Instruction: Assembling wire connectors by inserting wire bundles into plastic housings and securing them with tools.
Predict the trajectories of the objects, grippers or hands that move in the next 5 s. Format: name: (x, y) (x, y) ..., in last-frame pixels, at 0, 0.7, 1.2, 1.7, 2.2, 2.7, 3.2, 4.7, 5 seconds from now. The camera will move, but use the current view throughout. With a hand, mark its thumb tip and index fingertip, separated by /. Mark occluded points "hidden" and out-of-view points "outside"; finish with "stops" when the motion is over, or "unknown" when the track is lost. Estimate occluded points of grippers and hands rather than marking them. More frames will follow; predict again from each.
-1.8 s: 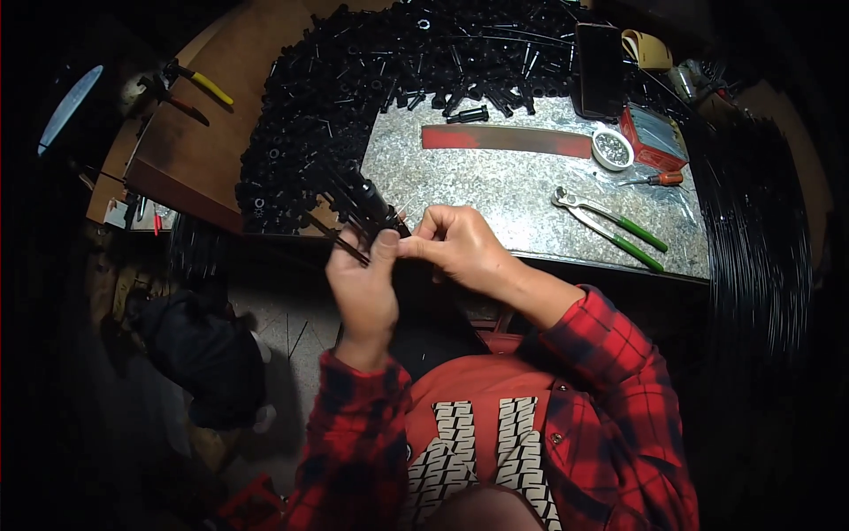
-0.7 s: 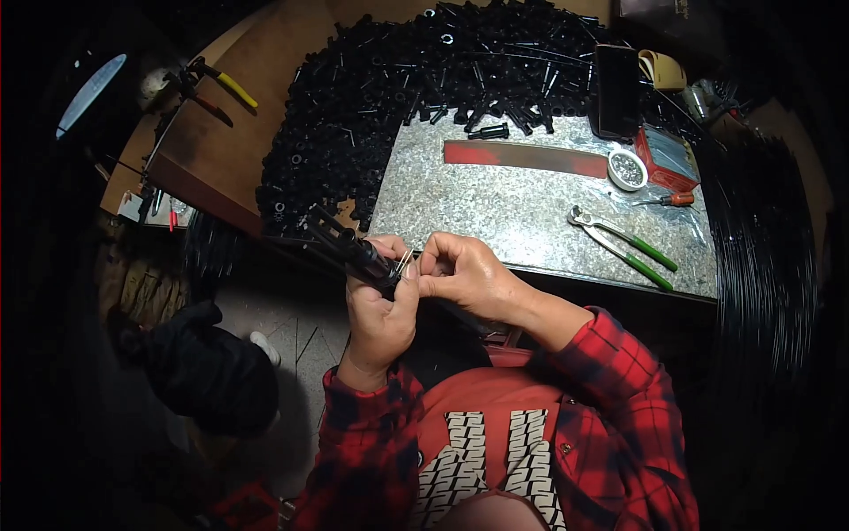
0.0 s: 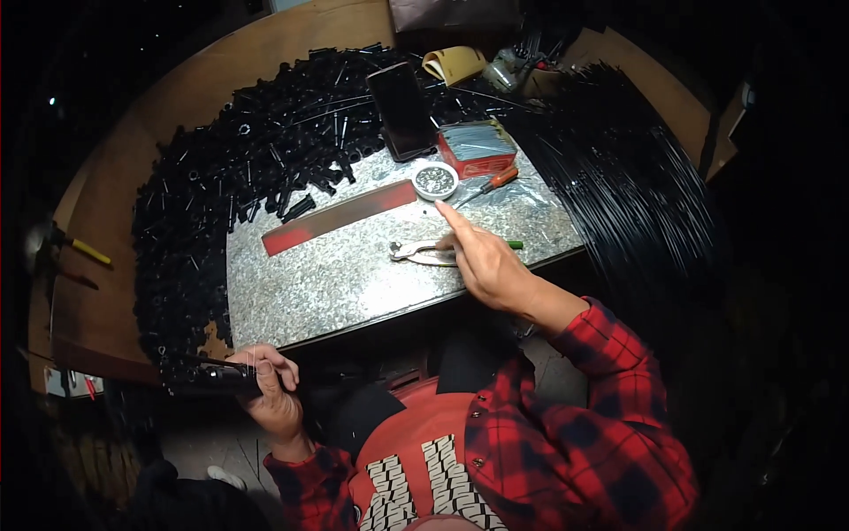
bundle of black metal ribs: (245, 380) (273, 382) (278, 386) (286, 384) (290, 375) (289, 369) (282, 368) (308, 368) (297, 369)
green-handled pincers: (444, 251) (429, 256) (350, 302) (376, 350) (370, 360) (375, 347) (380, 358) (397, 342) (399, 352)
left hand: (260, 361)/(256, 355) (308, 362)/(299, 367) (320, 406)/(285, 349) (327, 408)/(306, 352) (337, 386)/(320, 361) (332, 394)/(324, 357) (334, 384)/(320, 353) (369, 385)/(318, 356) (315, 396)/(313, 360)
right hand: (454, 249)/(438, 210) (443, 279)/(458, 266) (362, 301)/(362, 276) (400, 351)/(400, 339) (395, 376)/(388, 347) (407, 357)/(397, 333) (409, 376)/(391, 344) (436, 319)/(432, 307) (430, 354)/(427, 329)

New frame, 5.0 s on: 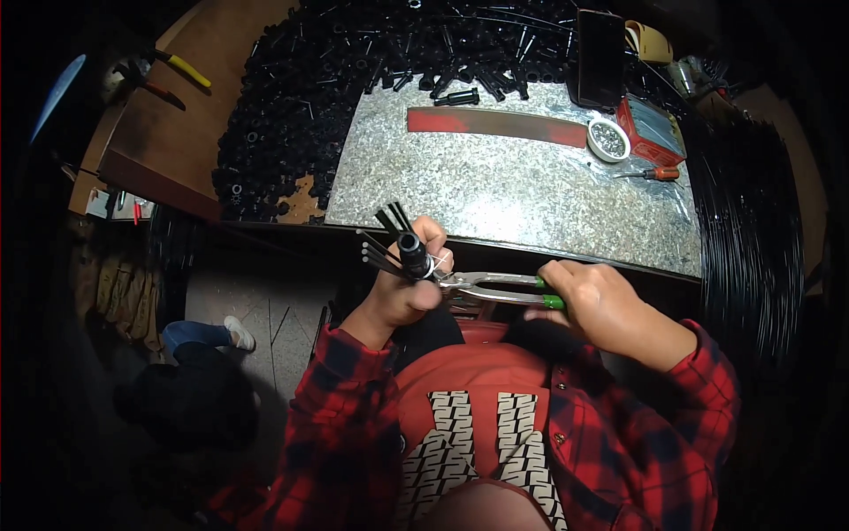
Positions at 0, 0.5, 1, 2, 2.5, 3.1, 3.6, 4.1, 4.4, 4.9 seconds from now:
bundle of black metal ribs: (411, 260) (368, 250) (381, 255) (394, 263) (426, 307) (416, 269) (426, 273) (433, 272) (412, 261) (416, 260)
green-handled pincers: (515, 288) (531, 241) (520, 248) (524, 273) (534, 348) (524, 325) (527, 322) (529, 291) (513, 295) (533, 261)
left hand: (427, 301)/(427, 257) (393, 296)/(404, 260) (438, 294)/(414, 265) (439, 311)/(426, 265) (458, 357)/(476, 293) (449, 338)/(466, 269) (463, 330)/(472, 273) (475, 330)/(477, 265) (459, 319)/(464, 259) (462, 301)/(455, 229)
right hand: (544, 305)/(555, 280) (561, 270)/(581, 257) (581, 244)/(584, 248) (574, 279)/(585, 269) (564, 402)/(551, 378) (550, 366)/(552, 350) (556, 368)/(555, 361) (576, 313)/(534, 271) (537, 318)/(519, 289) (554, 276)/(558, 264)

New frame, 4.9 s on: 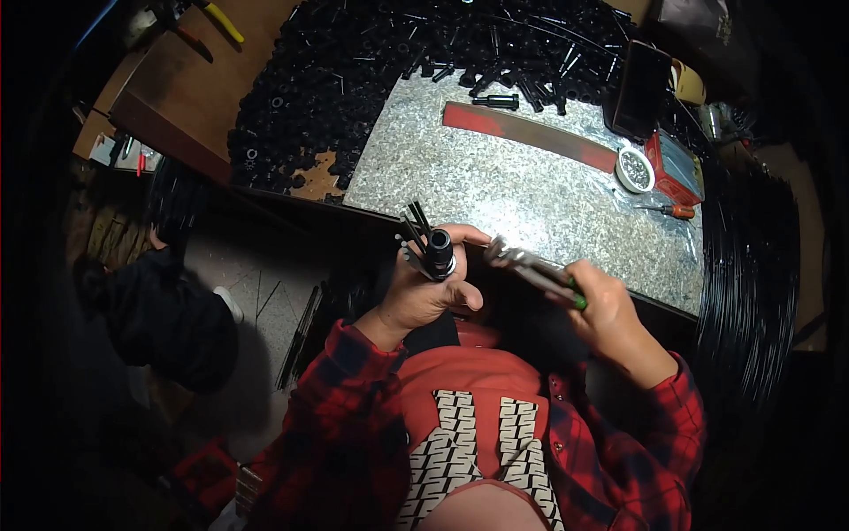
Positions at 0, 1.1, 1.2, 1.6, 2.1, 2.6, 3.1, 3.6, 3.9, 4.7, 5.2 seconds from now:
bundle of black metal ribs: (436, 259) (523, 328) (514, 315) (477, 271) (501, 280) (506, 290) (464, 300) stops
green-handled pincers: (547, 276) (639, 142) (647, 132) (599, 174) (577, 276) (588, 285) (544, 289) (567, 277) (570, 281) (562, 293) (552, 314)
left hand: (480, 307)/(477, 233) (517, 373)/(518, 284) (511, 361)/(508, 273) (492, 317)/(473, 240) (519, 331)/(494, 245) (522, 349)/(502, 251) (497, 349)/(480, 261) (495, 349)/(479, 257) (496, 347)/(479, 250) (493, 343)/(477, 291) (496, 346)/(475, 251)
right hand: (564, 293)/(571, 282) (653, 157)/(659, 157) (648, 154)/(653, 156) (562, 203)/(564, 199) (516, 294)/(508, 281) (522, 297)/(515, 286) (485, 310)/(483, 298) (484, 307)/(492, 293) (485, 304)/(490, 291) (487, 296)/(487, 288) (479, 297)/(485, 289)

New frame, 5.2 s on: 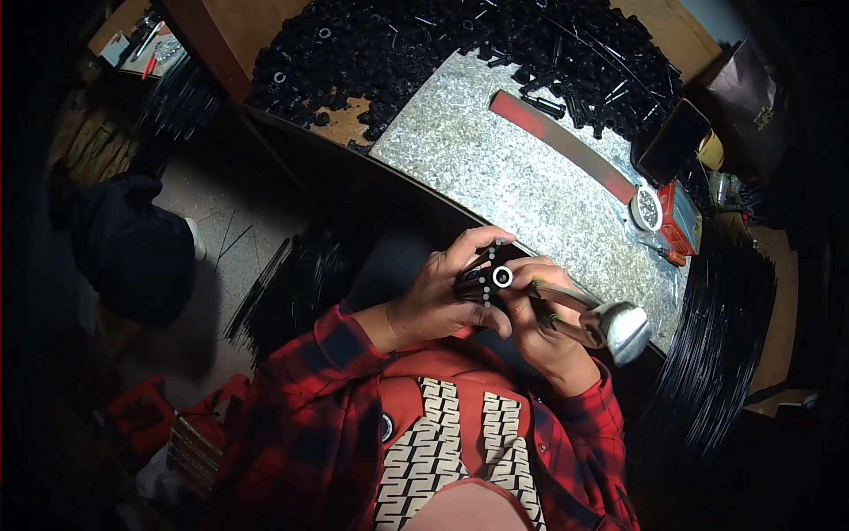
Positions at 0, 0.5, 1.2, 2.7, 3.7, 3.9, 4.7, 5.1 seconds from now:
bundle of black metal ribs: (482, 281) (474, 274) (401, 238) (420, 250) (352, 193) (355, 194) (512, 273) (542, 260)
green-handled pincers: (574, 316) (570, 331) (505, 264) (505, 300) (552, 247) (584, 258) stops
left hand: (506, 337)/(501, 238) (509, 329)/(497, 234) (435, 295)/(456, 218) (468, 307)/(476, 254) (286, 183)/(395, 156) (250, 149)/(352, 133) (571, 242)/(548, 136) (604, 193)/(605, 174)
right hand: (500, 284)/(512, 278) (498, 283)/(512, 279) (506, 307)/(514, 258) (560, 318)/(538, 272) (556, 286)/(572, 235) (518, 331)/(524, 290) (479, 306)/(491, 302) (508, 292)/(518, 272)

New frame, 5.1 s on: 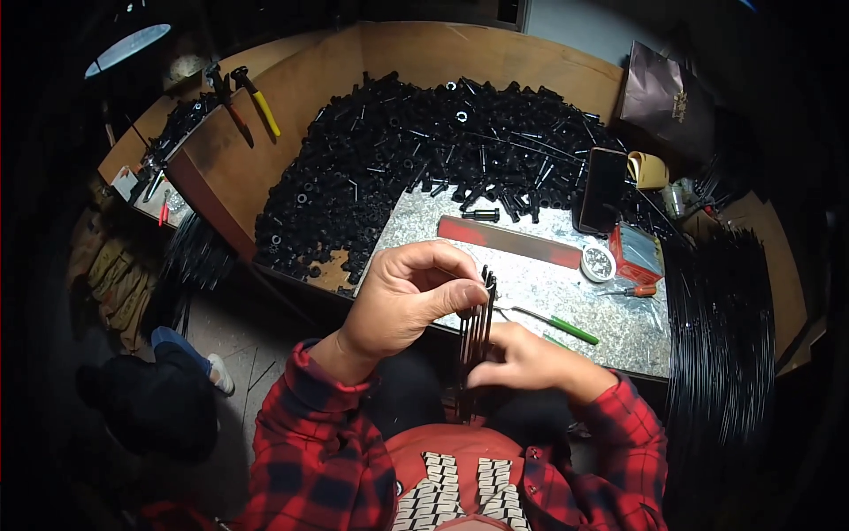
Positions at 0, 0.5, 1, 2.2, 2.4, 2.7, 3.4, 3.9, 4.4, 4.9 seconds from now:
bundle of black metal ribs: (474, 345) (480, 317) (488, 306) (468, 321) (469, 321) (466, 321) (477, 336) (468, 298) (452, 299) (429, 292)
black plastic round cap: hidden hidden hidden (449, 242) (451, 248) (455, 256) (469, 271) (447, 245) (436, 268) (425, 275)
left hand: (478, 289)/(478, 275) (484, 266)/(478, 259) (330, 259)/(322, 246) (446, 261)/(454, 230) (447, 261)/(454, 235) (444, 266)/(452, 246) (457, 282)/(482, 257) (465, 263)/(457, 232) (446, 284)/(452, 259) (457, 280)/(443, 266)
right hand: (468, 376)/(478, 359) (481, 297)/(501, 303) (494, 276)/(495, 277) (470, 281)/(483, 274) (466, 283)/(468, 278) (467, 287)/(456, 290) (473, 290)/(464, 307) (456, 283)/(483, 293) (440, 307)/(455, 305) (442, 303)/(456, 307)

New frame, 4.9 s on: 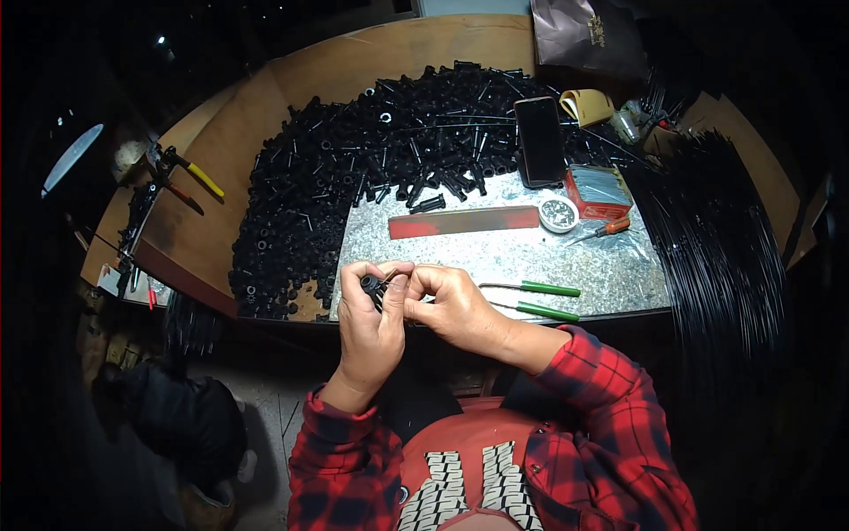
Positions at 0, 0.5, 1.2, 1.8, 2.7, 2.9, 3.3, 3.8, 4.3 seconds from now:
bundle of black metal ribs: (382, 297) (376, 315) (420, 340) (428, 348) (420, 364) (428, 362) (432, 363) (420, 357) (417, 372)
green-handled pincers: (520, 297) (515, 289) (499, 295) (490, 320) (479, 392) (484, 383) (482, 366) (482, 350) (541, 200)
black plastic round cap: (370, 284) (370, 308) (415, 333) (419, 343) (413, 359) (420, 358) (424, 359) (416, 354) (413, 368)
left hand: (402, 279)/(384, 270) (391, 298)/(377, 283) (451, 337)/(414, 297) (472, 346)/(434, 319) (450, 403)/(445, 355) (464, 396)/(448, 360) (470, 392)/(450, 347) (462, 375)/(442, 327) (461, 400)/(425, 326)
right hand: (400, 304)/(416, 304) (512, 304)/(525, 286) (526, 310)/(543, 292) (528, 308)/(538, 299) (518, 386)/(517, 390) (526, 408)/(517, 386) (537, 375)/(503, 354) (517, 357)/(521, 345) (569, 214)/(573, 209)

